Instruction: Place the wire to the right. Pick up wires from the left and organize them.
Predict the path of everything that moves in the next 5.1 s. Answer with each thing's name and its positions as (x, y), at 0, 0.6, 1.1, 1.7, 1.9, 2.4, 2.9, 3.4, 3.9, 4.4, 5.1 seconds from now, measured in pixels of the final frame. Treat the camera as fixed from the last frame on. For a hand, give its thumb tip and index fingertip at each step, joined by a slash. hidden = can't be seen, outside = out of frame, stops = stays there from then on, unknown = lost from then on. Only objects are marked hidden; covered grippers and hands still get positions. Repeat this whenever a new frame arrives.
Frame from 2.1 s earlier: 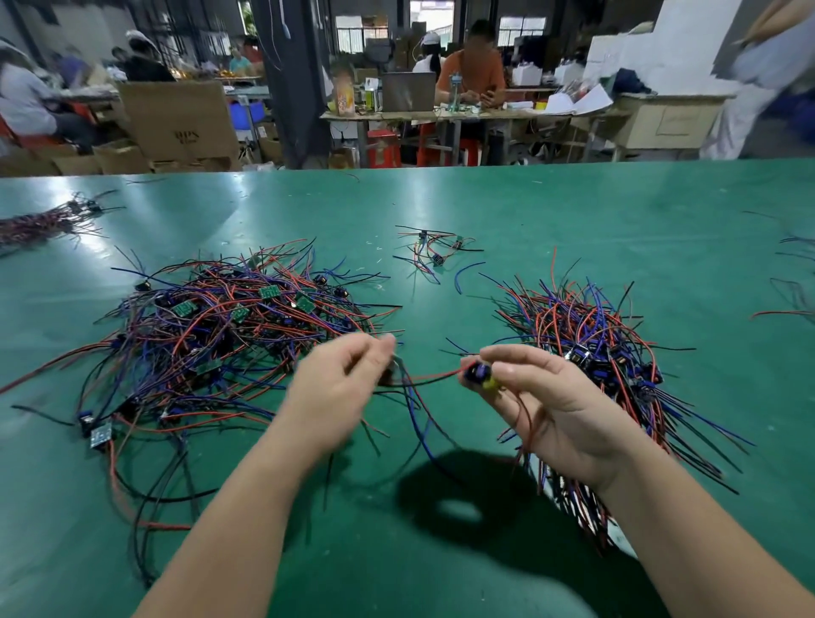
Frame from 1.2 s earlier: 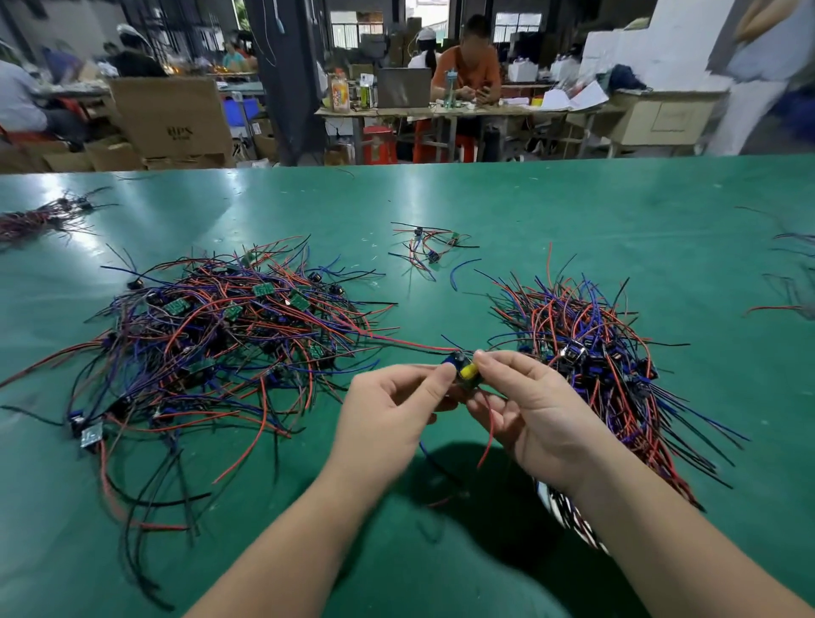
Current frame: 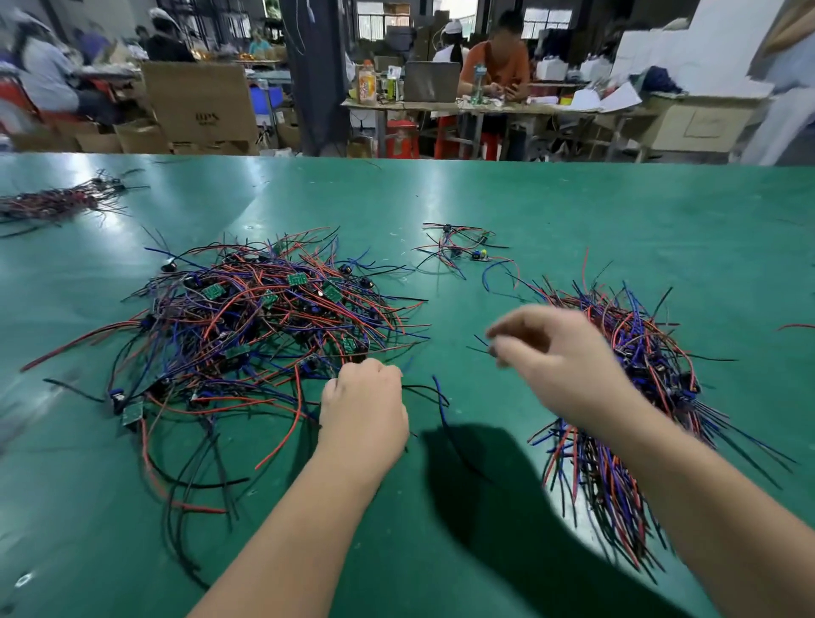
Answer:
circuit module with red, blue and black wires: hidden (357, 352) (342, 347) (453, 378) (464, 377) (424, 340) (438, 347) (479, 427) (502, 400) (506, 462) (527, 391)
left hand: (392, 386)/(400, 365) (329, 379)/(347, 342) (364, 318)/(361, 314) (441, 327)/(438, 339) (446, 331)/(439, 337) (390, 304)/(405, 312) (409, 312)/(424, 322) (493, 374)/(471, 388) (501, 407)/(499, 393) (532, 476)/(558, 467) (501, 380)/(512, 380)
right hand: (493, 342)/(481, 337) (482, 414)/(468, 417) (491, 401)/(473, 398) (473, 408)/(453, 371) (481, 397)/(470, 385) (506, 365)/(503, 345) (453, 410)/(438, 371) (468, 399)/(454, 386) (494, 377)/(501, 379) (606, 306)/(581, 317) (540, 357)/(527, 362)

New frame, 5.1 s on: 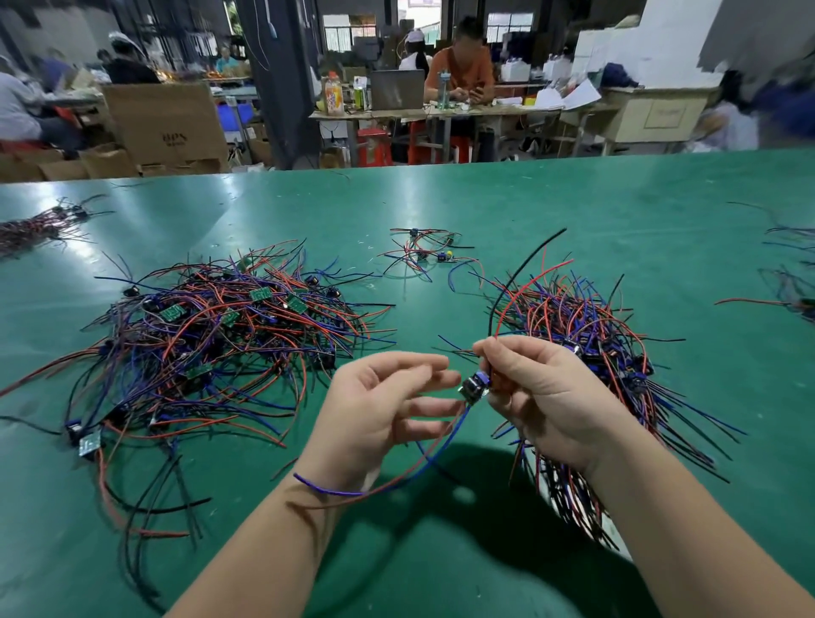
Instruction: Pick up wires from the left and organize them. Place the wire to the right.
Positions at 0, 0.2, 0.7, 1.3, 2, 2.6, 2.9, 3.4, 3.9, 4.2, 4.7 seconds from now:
circuit module with red, blue and black wires: (474, 386) (480, 416) (457, 413) (565, 336) hidden hidden hidden hidden hidden hidden hidden
circuit module with red, blue and black wires: hidden hidden hidden hidden (291, 329) (469, 365) (487, 384) (500, 481) (457, 375) (459, 374) (473, 401)
left hand: (450, 377)/(458, 376) (490, 433)/(490, 427) (466, 411)/(461, 407) (329, 358)/(337, 347) (363, 346)/(376, 293) (454, 377)/(462, 353) (488, 399)/(491, 409) (520, 486)/(524, 476) (463, 401)/(450, 377) (485, 405)/(455, 378) (490, 417)/(490, 414)
right hand: (483, 352)/(473, 358) (466, 380)/(465, 377) (577, 298)/(586, 297) (556, 335)/(547, 311) (462, 384)/(453, 323) (523, 320)/(508, 314) (496, 345)/(489, 331) (520, 329)/(523, 331) (478, 366)/(471, 356) (473, 365)/(460, 359) (469, 373)/(465, 388)

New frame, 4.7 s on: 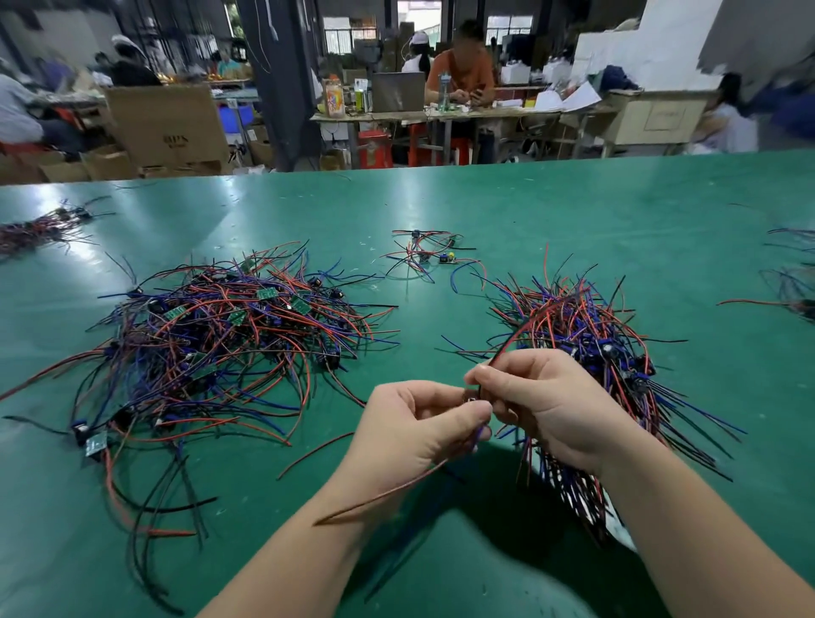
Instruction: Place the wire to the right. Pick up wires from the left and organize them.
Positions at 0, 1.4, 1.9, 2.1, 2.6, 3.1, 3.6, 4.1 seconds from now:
circuit module with red, blue and black wires: (478, 401) (545, 292) (647, 254) (582, 328) (577, 336) stops
loose blue wire: (421, 439) (421, 439) (421, 439) (421, 439) (421, 439) (455, 389) (471, 411) (432, 371)
loose red wire: (325, 443) (325, 443) (325, 443) (325, 443) (325, 443) (367, 467) (368, 427) (418, 376)
left hand: (495, 417)/(495, 414) (400, 358)/(404, 370) (388, 385)/(394, 380) (420, 417)/(405, 393) (389, 389)/(413, 359) (379, 472)/(364, 453) (387, 410)/(378, 419) (430, 363)/(431, 371)
right hand: (473, 374)/(470, 388) (531, 313)/(552, 270) (635, 270)/(656, 241) (577, 329)/(579, 314) (483, 383)/(469, 378) (436, 428)/(433, 425) (494, 427)/(491, 422) (446, 398)/(445, 397)

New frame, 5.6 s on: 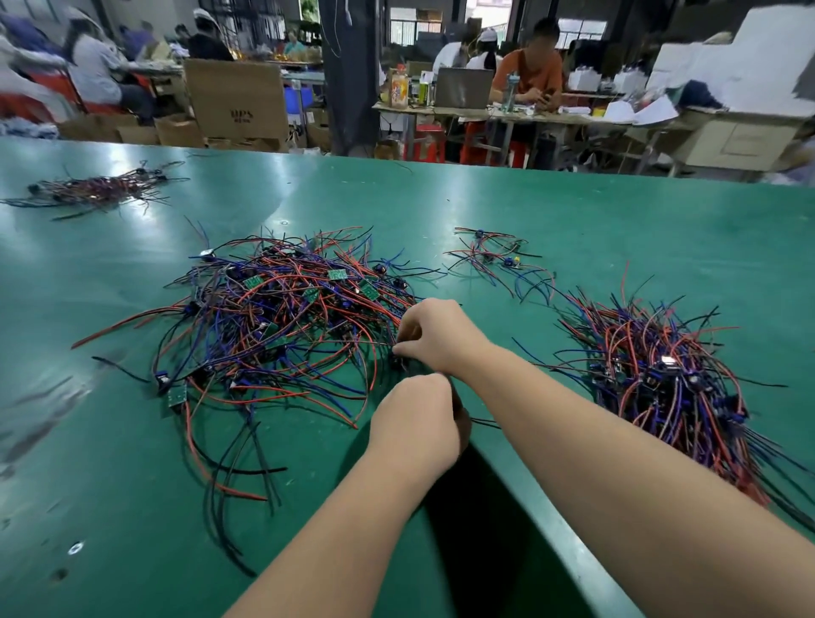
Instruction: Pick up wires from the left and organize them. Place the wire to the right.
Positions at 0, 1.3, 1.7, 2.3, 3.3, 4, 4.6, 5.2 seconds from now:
small dark circuit module with wires: (399, 358) (521, 297) hidden hidden (498, 256) stops
circuit module with red, blue and black wires: hidden hidden (416, 337) (448, 278) (533, 330) (506, 420) (514, 423) (519, 453)
left hand: (461, 396)/(448, 394) (468, 325)/(491, 334) (500, 386)/(516, 400) (482, 378)/(490, 394) (496, 358)/(503, 362) (503, 358)/(515, 361) (535, 410)/(523, 393) (541, 445)/(493, 399)
right hand: (388, 347)/(398, 345) (522, 312)/(535, 303) (451, 297)/(449, 293) (463, 245)/(460, 251) (551, 290)/(539, 295) (512, 370)/(508, 386) (549, 367)/(535, 374) (522, 421)/(514, 425)

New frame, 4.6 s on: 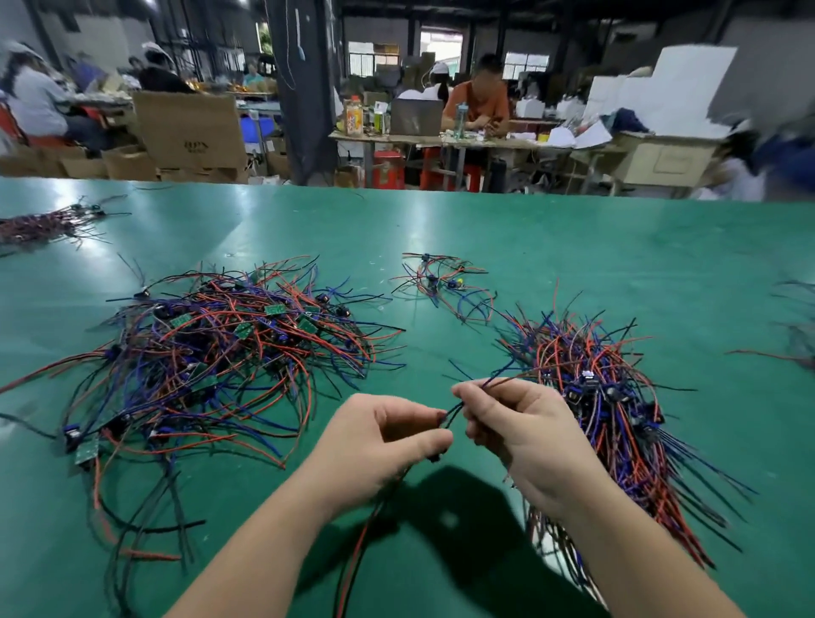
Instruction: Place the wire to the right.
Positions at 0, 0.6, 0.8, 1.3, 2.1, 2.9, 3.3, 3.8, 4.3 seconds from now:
circuit module with red, blue and black wires: (434, 451) (441, 482) (445, 492) (442, 444) (450, 396) (466, 460) (449, 443) (450, 411) (576, 381)
left hand: (453, 437)/(447, 419) (462, 472)/(419, 427) (469, 490)/(468, 456) (451, 435)/(426, 434) (454, 412)/(436, 412) (486, 475)/(481, 478) (468, 452)/(464, 456) (458, 430)/(408, 411) (331, 391)/(319, 377)
right hand: (462, 393)/(452, 400) (440, 449)/(435, 453) (477, 397)/(471, 400) (519, 378)/(517, 363) (465, 392)/(459, 390) (531, 360)/(525, 355) (579, 342)/(546, 347) (449, 410)/(454, 399) (547, 375)/(545, 347)

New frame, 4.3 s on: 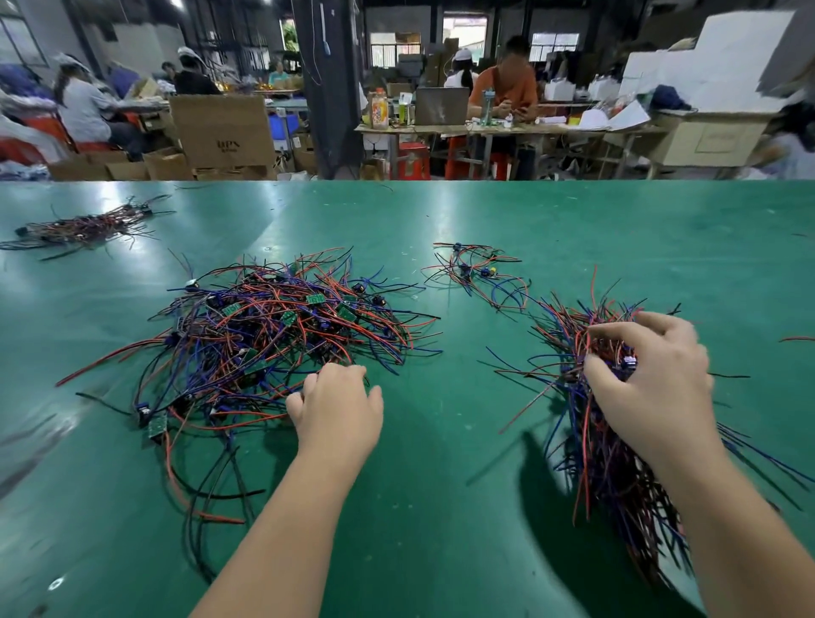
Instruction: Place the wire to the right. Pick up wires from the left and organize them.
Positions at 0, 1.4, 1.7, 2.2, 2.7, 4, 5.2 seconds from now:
circuit module with red, blue and black wires: hidden (458, 382) (482, 413) (483, 430) (492, 467) (490, 427) (594, 363)
left hand: (373, 376)/(360, 362) (459, 365)/(480, 369) (481, 394)/(484, 360) (503, 418)/(503, 425) (508, 460)/(522, 463) (514, 435)/(501, 427) (333, 361)/(333, 362)
right hand: (589, 359)/(586, 332) (484, 381)/(474, 411) (494, 393)/(475, 390) (490, 397)/(481, 396) (573, 337)/(578, 335) (507, 385)/(509, 399) (578, 369)/(575, 345)

